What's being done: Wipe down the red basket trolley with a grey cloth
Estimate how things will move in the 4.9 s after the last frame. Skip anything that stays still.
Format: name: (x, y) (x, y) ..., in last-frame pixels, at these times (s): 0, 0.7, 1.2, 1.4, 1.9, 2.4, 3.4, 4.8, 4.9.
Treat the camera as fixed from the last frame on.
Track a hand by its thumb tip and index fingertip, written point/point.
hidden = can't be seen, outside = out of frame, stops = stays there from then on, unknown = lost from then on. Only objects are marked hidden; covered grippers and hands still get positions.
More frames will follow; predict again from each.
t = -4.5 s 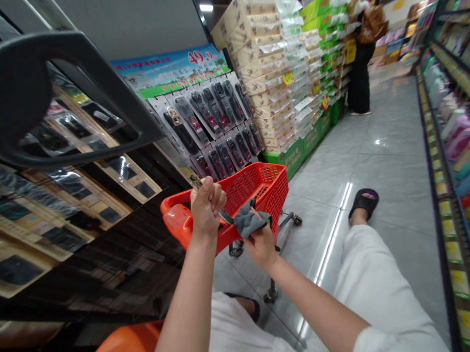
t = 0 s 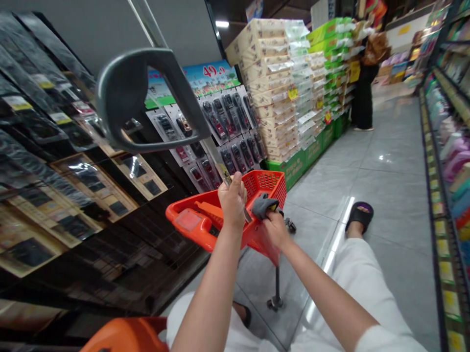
red basket trolley: (239, 213) (245, 210) (241, 214) (240, 215) (238, 214) (237, 217) (241, 212) (261, 207) (262, 206)
grey cloth with yellow patch: (264, 206) (281, 170) (278, 139) (275, 120) (321, 107) (290, 9) (282, 176) (314, 184) (317, 185)
left hand: (240, 170)/(235, 191) (232, 183)/(234, 194) (206, 221)/(207, 230) (207, 220)/(206, 229) (211, 218)/(210, 231) (209, 219)/(208, 230) (208, 216)/(206, 230) (229, 210)/(224, 223) (230, 210)/(224, 222)
right hand: (264, 219)/(253, 216) (273, 183)/(266, 183) (268, 151)/(266, 152) (262, 135)/(261, 135) (291, 132)/(287, 130) (224, 45)/(243, 62) (276, 187)/(281, 194) (306, 192)/(311, 187) (310, 192)/(314, 187)

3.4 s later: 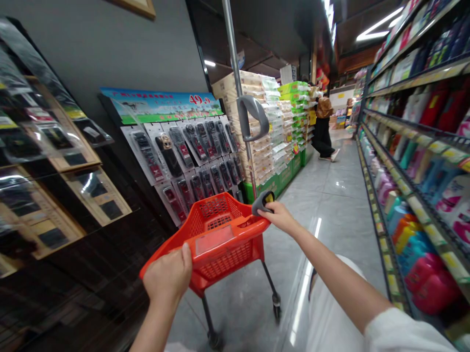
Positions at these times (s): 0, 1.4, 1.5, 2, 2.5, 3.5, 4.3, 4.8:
red basket trolley: (220, 240) (242, 233) (242, 232) (252, 227) (257, 223) (257, 215) (252, 215) (250, 215)
grey cloth with yellow patch: (262, 201) (289, 209) (292, 210) (304, 208) (302, 200) (284, 206) (299, 200) (302, 191)
left hand: (185, 246)/(179, 263) (209, 238)/(201, 253) (209, 238)/(201, 252) (221, 227)/(213, 242) (229, 220)/(221, 235) (251, 212)/(245, 219) (229, 218)/(226, 235) (228, 219)/(226, 234)
right hand: (257, 213)/(261, 219) (283, 217)/(287, 213) (286, 217)/(290, 212) (307, 205)/(307, 203) (308, 193)/(306, 192) (271, 210)/(271, 204) (295, 199)/(296, 195) (295, 188)/(299, 187)

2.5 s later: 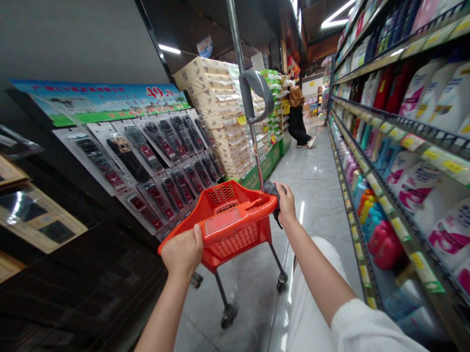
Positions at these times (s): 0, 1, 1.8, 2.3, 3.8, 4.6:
red basket trolley: (230, 223) (229, 215) (223, 217) (220, 217) stops
grey cloth with yellow patch: (272, 194) (254, 203) (269, 194) (273, 184) (255, 202) (272, 189)
left hand: (196, 226)/(192, 242) (221, 214)/(218, 221) (197, 225)/(196, 242) (196, 225)/(196, 241) (191, 228)/(196, 242) (185, 233)/(192, 243)
right hand: (277, 186)/(276, 185) (241, 209)/(241, 202) (265, 194)/(266, 190) (265, 182)/(270, 180) (250, 210)/(249, 202) (268, 180)/(270, 180)

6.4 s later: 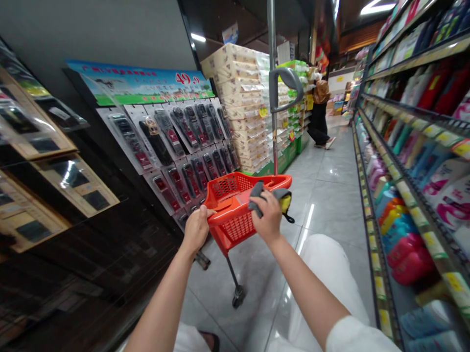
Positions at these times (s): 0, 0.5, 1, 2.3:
red basket trolley: (241, 205) (251, 201) (255, 190) (264, 189)
grey cloth with yellow patch: (268, 199) (293, 179) (279, 191) (274, 216)
left hand: (205, 206)/(220, 218) (225, 196)/(223, 206) (264, 195)/(257, 179) (266, 196)/(257, 181)
right hand: (257, 208)/(251, 199) (292, 186)/(289, 177) (281, 185)/(284, 179) (273, 211)/(277, 206)

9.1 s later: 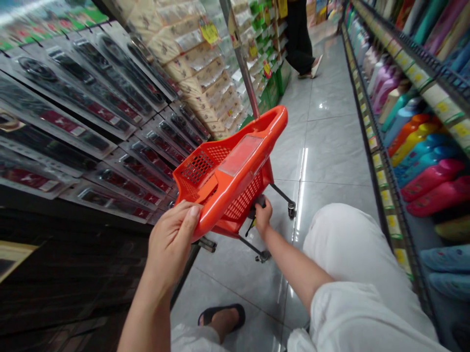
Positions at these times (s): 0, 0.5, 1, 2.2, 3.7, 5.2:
red basket trolley: (224, 183) (228, 177) (228, 178) (234, 171) (229, 172) (201, 190)
grey cloth with yellow patch: (257, 191) (265, 161) (251, 179) (232, 207) (256, 206) (184, 249)
left hand: (199, 209)/(204, 228) (201, 208)/(207, 225) (200, 208)/(209, 221) (211, 197)/(210, 220) (209, 198)/(209, 219) (139, 218)/(182, 205)

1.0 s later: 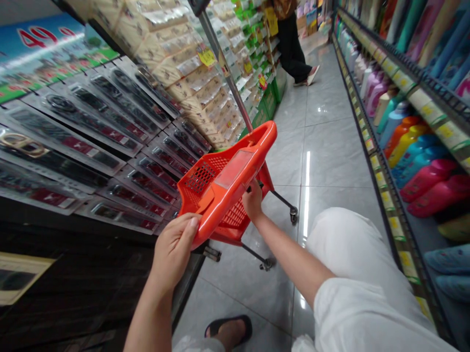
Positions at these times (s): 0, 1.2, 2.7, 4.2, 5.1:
red basket trolley: (224, 191) (229, 184) (224, 186) (200, 203) (198, 220)
grey cloth with yellow patch: (249, 189) (233, 216) (257, 213) (188, 258) (270, 218)
left hand: (199, 220)/(208, 231) (208, 209)/(209, 230) (207, 210)/(208, 229) (147, 231)/(185, 217) (181, 243)/(211, 214)
right hand: (246, 186)/(245, 175) (229, 230)/(224, 215) (257, 228)/(247, 216) (191, 246)/(199, 228) (274, 184)/(283, 180)

